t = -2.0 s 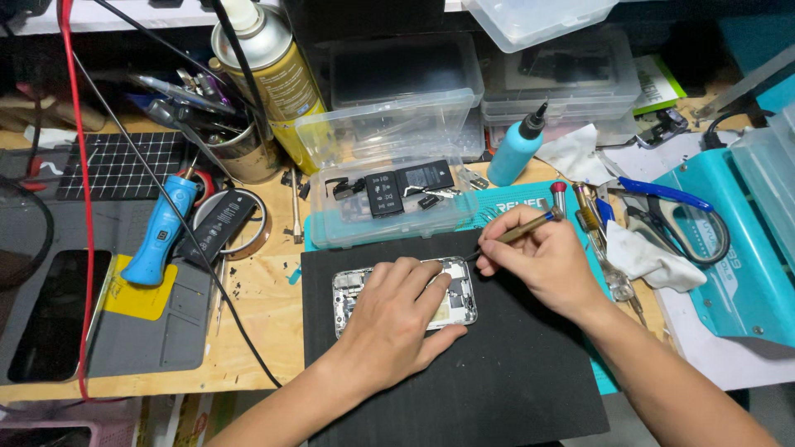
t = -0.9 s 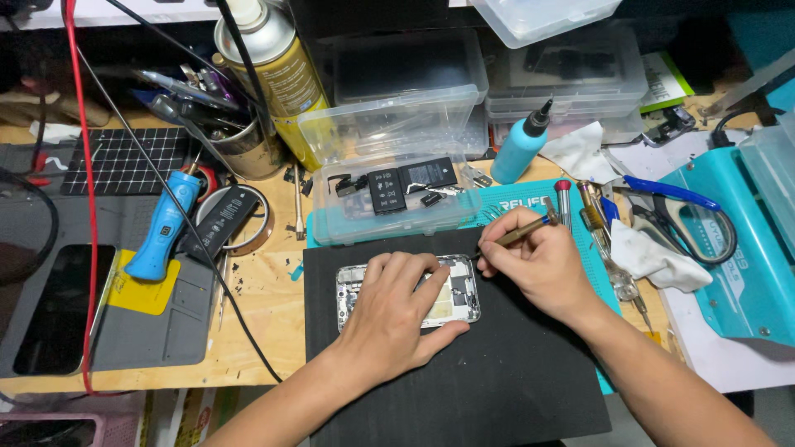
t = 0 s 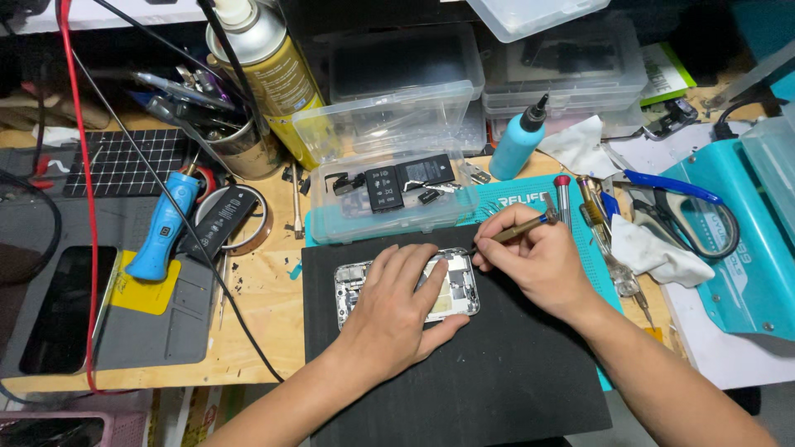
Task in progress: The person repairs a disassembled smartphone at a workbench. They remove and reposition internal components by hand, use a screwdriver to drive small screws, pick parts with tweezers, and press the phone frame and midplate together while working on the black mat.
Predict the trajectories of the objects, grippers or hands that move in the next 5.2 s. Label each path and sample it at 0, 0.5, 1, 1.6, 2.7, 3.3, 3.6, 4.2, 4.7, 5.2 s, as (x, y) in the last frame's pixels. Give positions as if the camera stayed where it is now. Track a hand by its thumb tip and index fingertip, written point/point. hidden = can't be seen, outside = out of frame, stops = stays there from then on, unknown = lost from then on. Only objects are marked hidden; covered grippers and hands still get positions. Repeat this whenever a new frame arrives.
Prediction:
brass-handled precision tool with blue end: (514, 232) (514, 232) (510, 236) (509, 234) (478, 241) (504, 254) stops
left hand: (464, 323)/(442, 264) (463, 324)/(443, 265) (462, 320)/(444, 263) (459, 322)/(446, 267) (455, 322)/(454, 258) (424, 292)/(446, 272) (422, 299)/(439, 285) (423, 305)/(448, 283) stops
right hand: (484, 243)/(488, 237) (484, 243)/(487, 239) (478, 250)/(482, 245) (476, 249)/(480, 245) (478, 258)/(497, 267) (493, 263)/(498, 254) stops

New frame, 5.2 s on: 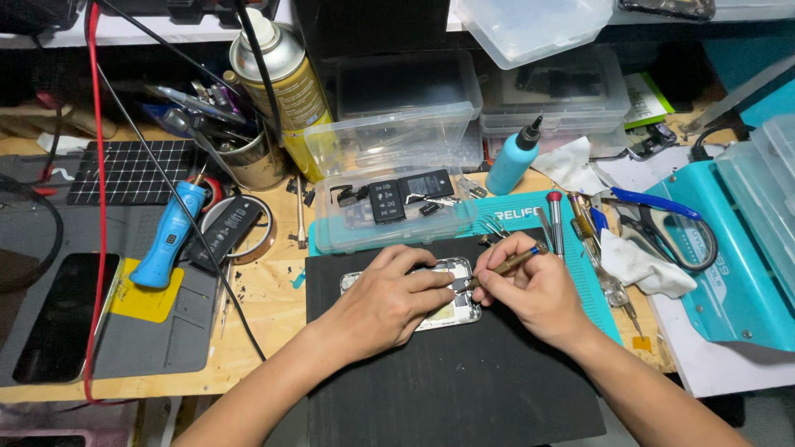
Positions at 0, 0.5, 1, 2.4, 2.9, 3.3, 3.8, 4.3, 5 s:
right hand: (485, 274)/(494, 267) (482, 276)/(492, 266) (486, 274)/(496, 266) (482, 279)/(494, 272) (484, 280)/(493, 270) (482, 283)/(480, 271) (477, 278)/(475, 278) stops

